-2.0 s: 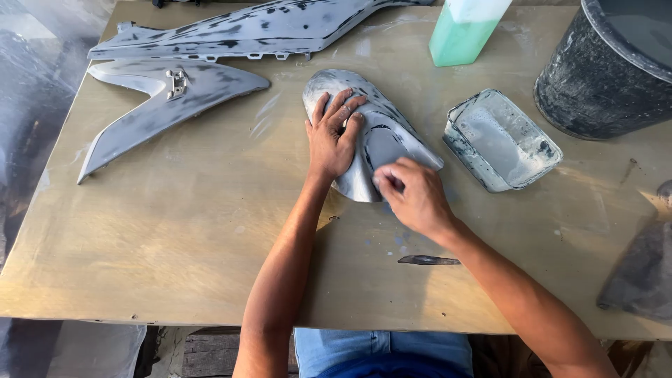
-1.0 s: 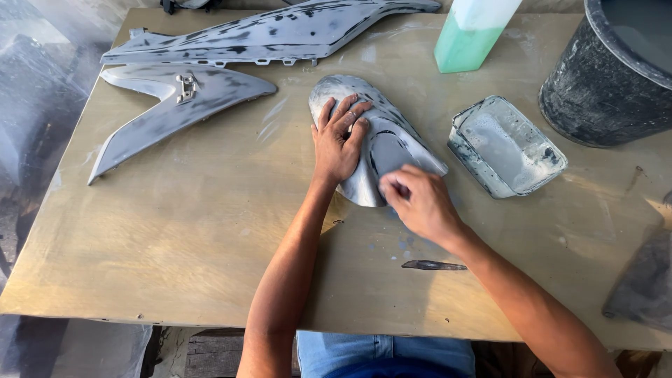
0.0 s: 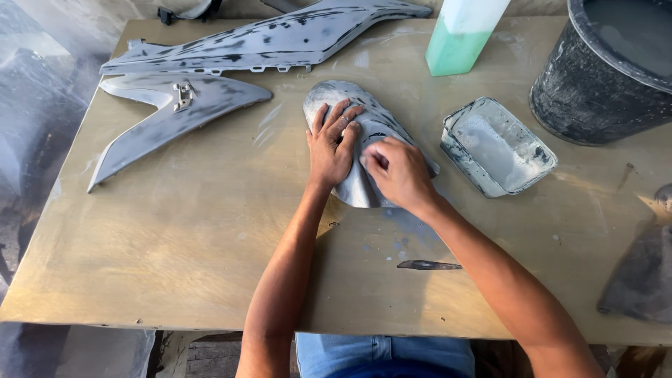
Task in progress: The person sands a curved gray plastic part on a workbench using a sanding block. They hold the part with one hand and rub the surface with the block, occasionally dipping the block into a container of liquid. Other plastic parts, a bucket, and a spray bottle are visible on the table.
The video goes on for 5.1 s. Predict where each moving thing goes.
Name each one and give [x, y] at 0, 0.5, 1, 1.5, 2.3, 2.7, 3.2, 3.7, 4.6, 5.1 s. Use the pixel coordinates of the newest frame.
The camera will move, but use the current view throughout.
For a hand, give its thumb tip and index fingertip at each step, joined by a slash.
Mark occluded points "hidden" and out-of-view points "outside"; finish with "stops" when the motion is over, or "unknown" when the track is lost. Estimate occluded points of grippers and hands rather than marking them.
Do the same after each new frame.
small folded sandpaper piece: [363, 161] [385, 218] [392, 161] [393, 160] [397, 160] [403, 160] [389, 185] [385, 187] [375, 162] [374, 178]
left hand: [354, 125]/[363, 107] [355, 125]/[364, 107] [390, 154]/[398, 144] [393, 167]/[396, 151] [392, 167]/[391, 158] [395, 166]/[384, 161] [369, 131]/[366, 109] [367, 125]/[360, 117] [366, 123]/[370, 111] [366, 121]/[369, 110]
right hand: [368, 160]/[367, 158] [389, 217]/[386, 215] [403, 158]/[400, 148] [397, 162]/[399, 144] [396, 171]/[401, 153] [401, 169]/[402, 153] [386, 233]/[381, 196] [380, 254]/[379, 194] [368, 219]/[371, 166] [373, 240]/[370, 182]

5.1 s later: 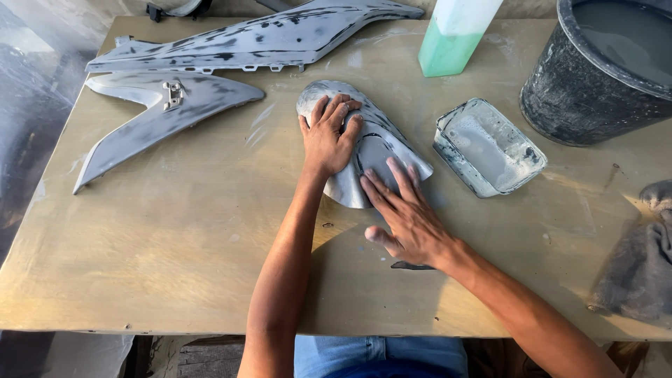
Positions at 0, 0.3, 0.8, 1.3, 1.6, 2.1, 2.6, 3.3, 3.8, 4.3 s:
small folded sandpaper piece: [366, 174] [363, 181] [361, 176] [376, 186] [373, 183] [375, 185] [385, 178] [388, 180] [387, 174] [384, 167]
left hand: [358, 118]/[362, 107] [358, 117]/[361, 107] [352, 115]/[363, 103] [369, 126]/[363, 104] [371, 128]/[363, 104] [370, 129]/[363, 106] [370, 129]/[364, 107] [366, 129]/[367, 114] [369, 127]/[367, 115] [370, 124]/[368, 111]
right hand: [366, 236]/[362, 179] [364, 247]/[358, 185] [361, 228]/[357, 178] [371, 245]/[372, 189] [369, 243]/[368, 187] [370, 245]/[369, 191] [377, 231]/[381, 181] [376, 235]/[383, 184] [373, 224]/[381, 176] [370, 218]/[380, 170]

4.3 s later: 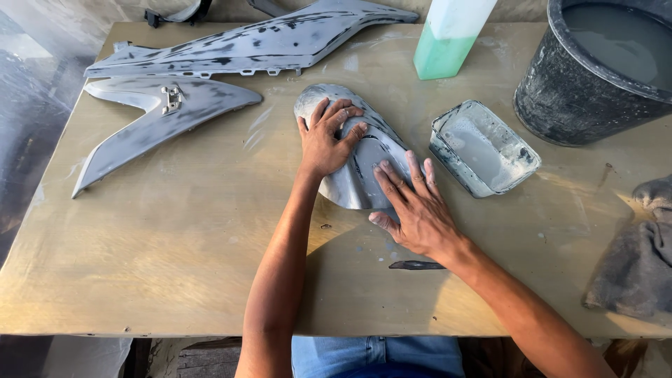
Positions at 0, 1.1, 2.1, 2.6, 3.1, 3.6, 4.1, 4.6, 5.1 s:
small folded sandpaper piece: [380, 167] [389, 184] [384, 177] [381, 171] [384, 173] [386, 177] [388, 182] stops
right hand: [367, 218]/[376, 170] [373, 236]/[383, 188] [378, 220]/[378, 182] [386, 206]/[376, 174] [374, 225]/[377, 179] [375, 229]/[379, 182] [376, 236]/[382, 188] stops

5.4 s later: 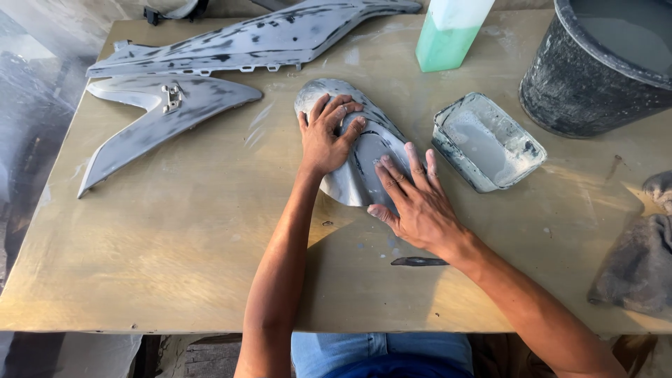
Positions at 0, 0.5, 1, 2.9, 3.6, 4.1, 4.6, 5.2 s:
small folded sandpaper piece: [381, 162] [382, 165] [381, 162] [386, 175] [387, 177] [382, 181] [375, 181] [374, 187]
right hand: [366, 210]/[377, 166] [365, 215]/[377, 168] [364, 212]/[376, 166] [369, 235]/[378, 179] [370, 235]/[378, 182] [373, 240]/[377, 186] [368, 237]/[371, 184] [369, 242]/[368, 191]

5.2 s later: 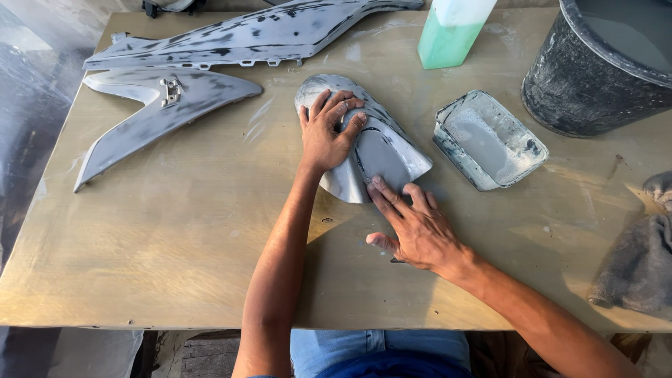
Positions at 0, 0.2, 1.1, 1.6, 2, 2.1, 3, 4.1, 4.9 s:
small folded sandpaper piece: [374, 184] [382, 196] [380, 173] [392, 173] [393, 179] [394, 180] [390, 176] stops
left hand: [365, 115]/[364, 103] [366, 116]/[366, 104] [364, 115]/[364, 103] [365, 118]/[357, 106] [382, 208]/[369, 137] [376, 220]/[367, 139] [373, 217]/[365, 152] [372, 204]/[366, 152] [372, 206]/[366, 153]
right hand: [369, 239]/[368, 188] [377, 251]/[375, 200] [371, 229]/[375, 178] [383, 216]/[382, 177] [398, 203]/[388, 185] [398, 201]/[388, 184] [398, 190]/[388, 182] [393, 189]/[385, 181] [399, 185]/[391, 178]

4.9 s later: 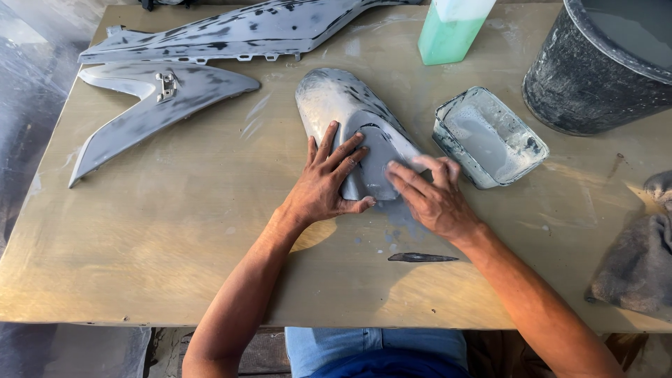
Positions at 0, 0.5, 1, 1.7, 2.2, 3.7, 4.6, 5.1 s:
small folded sandpaper piece: [391, 169] [387, 172] [395, 162] [382, 181] [392, 168] [383, 179] [384, 176] [387, 172]

